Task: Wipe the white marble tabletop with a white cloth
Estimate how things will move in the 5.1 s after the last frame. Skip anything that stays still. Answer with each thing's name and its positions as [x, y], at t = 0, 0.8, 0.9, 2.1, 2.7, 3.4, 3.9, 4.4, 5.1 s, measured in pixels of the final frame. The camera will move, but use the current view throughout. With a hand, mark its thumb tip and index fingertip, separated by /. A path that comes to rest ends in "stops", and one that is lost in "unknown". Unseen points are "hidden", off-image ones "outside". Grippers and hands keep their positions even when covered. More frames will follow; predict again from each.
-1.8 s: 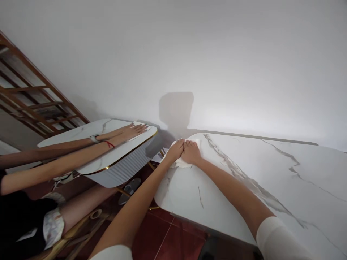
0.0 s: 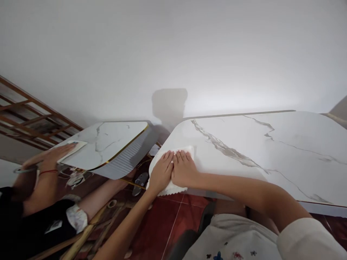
white cloth: [172, 172] [202, 121] [203, 120] [225, 170] [221, 122] [236, 124] [237, 161] [267, 162] [254, 118]
left hand: [171, 164]/[178, 153] [199, 117]/[202, 115] [200, 116]/[203, 114] [221, 162]/[222, 149] [219, 118]/[222, 115] [236, 121]/[238, 120] [235, 151]/[236, 140] [266, 157]/[263, 143] [256, 114]/[256, 110]
right hand: [171, 168]/[175, 153] [202, 120]/[203, 115] [203, 119]/[203, 114] [226, 166]/[223, 151] [224, 117]/[222, 115] [238, 120]/[238, 116] [238, 152]/[236, 142] [269, 156]/[261, 144] [259, 113]/[254, 111]

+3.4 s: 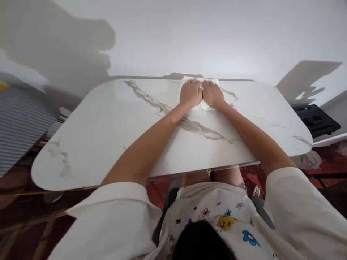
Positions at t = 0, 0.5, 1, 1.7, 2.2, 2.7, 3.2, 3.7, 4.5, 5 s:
white cloth: [200, 94] [200, 137] [231, 135] [220, 88] [222, 94] [247, 140] [250, 108] [237, 88] [240, 109] [272, 131]
left hand: [200, 89]/[202, 88] [199, 127]/[200, 114] [231, 131]/[228, 116] [222, 83]/[222, 78] [224, 92]/[223, 84] [249, 136]/[246, 121] [253, 105]/[251, 96] [242, 84]/[240, 78] [245, 106]/[242, 95] [279, 129]/[272, 115]
right hand: [201, 88]/[201, 83] [202, 127]/[199, 115] [234, 129]/[226, 117] [224, 82]/[219, 79] [228, 90]/[223, 84] [251, 134]/[245, 121] [253, 103]/[248, 96] [241, 82]/[237, 79] [247, 104]/[241, 97] [279, 126]/[272, 115]

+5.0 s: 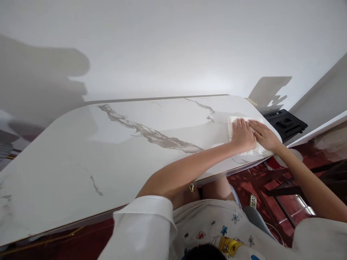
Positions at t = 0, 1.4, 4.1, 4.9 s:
white cloth: [247, 136] [248, 115] [222, 138] [165, 97]
left hand: [252, 134]/[245, 122] [252, 112]/[247, 105] unknown
right hand: [252, 131]/[245, 122] [251, 111]/[246, 106] [239, 143]/[231, 126] [184, 43]/[185, 52]

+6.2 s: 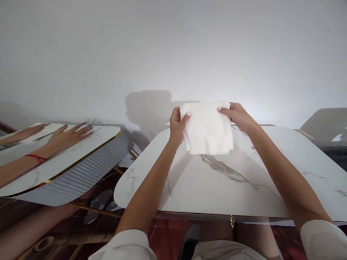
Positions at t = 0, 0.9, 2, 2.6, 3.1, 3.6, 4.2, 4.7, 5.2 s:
white cloth: [208, 128] [177, 177] [162, 138] [180, 140] [148, 168] [163, 175] [178, 140] [195, 131] [187, 151]
left hand: [190, 112]/[188, 110] [175, 164]/[182, 156] [162, 130]/[167, 127] [177, 133]/[183, 130] [147, 160]/[155, 151] [162, 168]/[167, 157] [178, 133]/[181, 132] [195, 125]/[199, 124] [186, 145]/[190, 139]
right hand: [216, 110]/[217, 111] [178, 169]/[178, 157] [164, 132]/[164, 127] [178, 136]/[181, 129] [147, 162]/[153, 150] [163, 171]/[164, 157] [179, 136]/[177, 129] [197, 127]/[197, 122] [187, 148]/[188, 138]

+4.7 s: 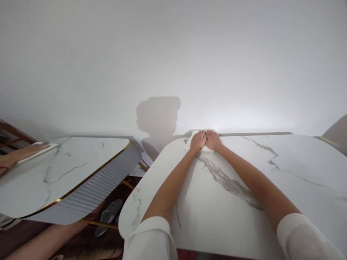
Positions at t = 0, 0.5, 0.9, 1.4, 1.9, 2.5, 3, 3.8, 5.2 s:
white cloth: [203, 142] [196, 165] [178, 211] [211, 177] [205, 146] [223, 148] [209, 182] [232, 162] [228, 173]
left hand: [204, 136]/[207, 134] [195, 159]/[199, 151] [179, 198]/[183, 181] [207, 168]/[211, 161] [205, 139]/[207, 137] [222, 142]/[224, 136] [207, 174]/[211, 161] [228, 156]/[233, 151] [228, 165]/[231, 156]
right hand: [206, 138]/[205, 132] [197, 162]/[198, 151] [180, 205]/[180, 184] [212, 171]/[207, 160] [208, 141]/[205, 135] [225, 144]/[224, 137] [211, 178]/[210, 164] [234, 157]/[230, 151] [232, 170]/[230, 158]

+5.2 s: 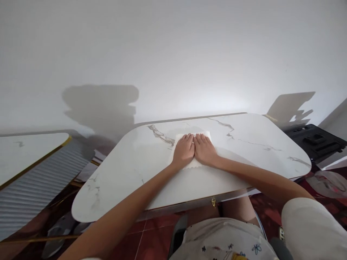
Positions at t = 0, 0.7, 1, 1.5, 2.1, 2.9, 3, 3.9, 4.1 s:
white cloth: [194, 149] [216, 154] [202, 135] [200, 122] [211, 131] [235, 165] [236, 157] [217, 121] [223, 121]
left hand: [193, 143]/[196, 135] [214, 147]/[216, 138] [201, 129]/[206, 125] [199, 118]/[202, 116] [212, 125]/[215, 123] [236, 159]/[234, 145] [237, 152]/[235, 139] [219, 117]/[218, 113] [226, 116]/[224, 112]
right hand: [196, 146]/[194, 137] [218, 150]/[212, 140] [205, 132]/[202, 126] [201, 120]/[198, 117] [214, 128]/[212, 122] [239, 160]/[230, 147] [239, 152]/[230, 142] [221, 118]/[214, 114] [227, 117]/[222, 113]

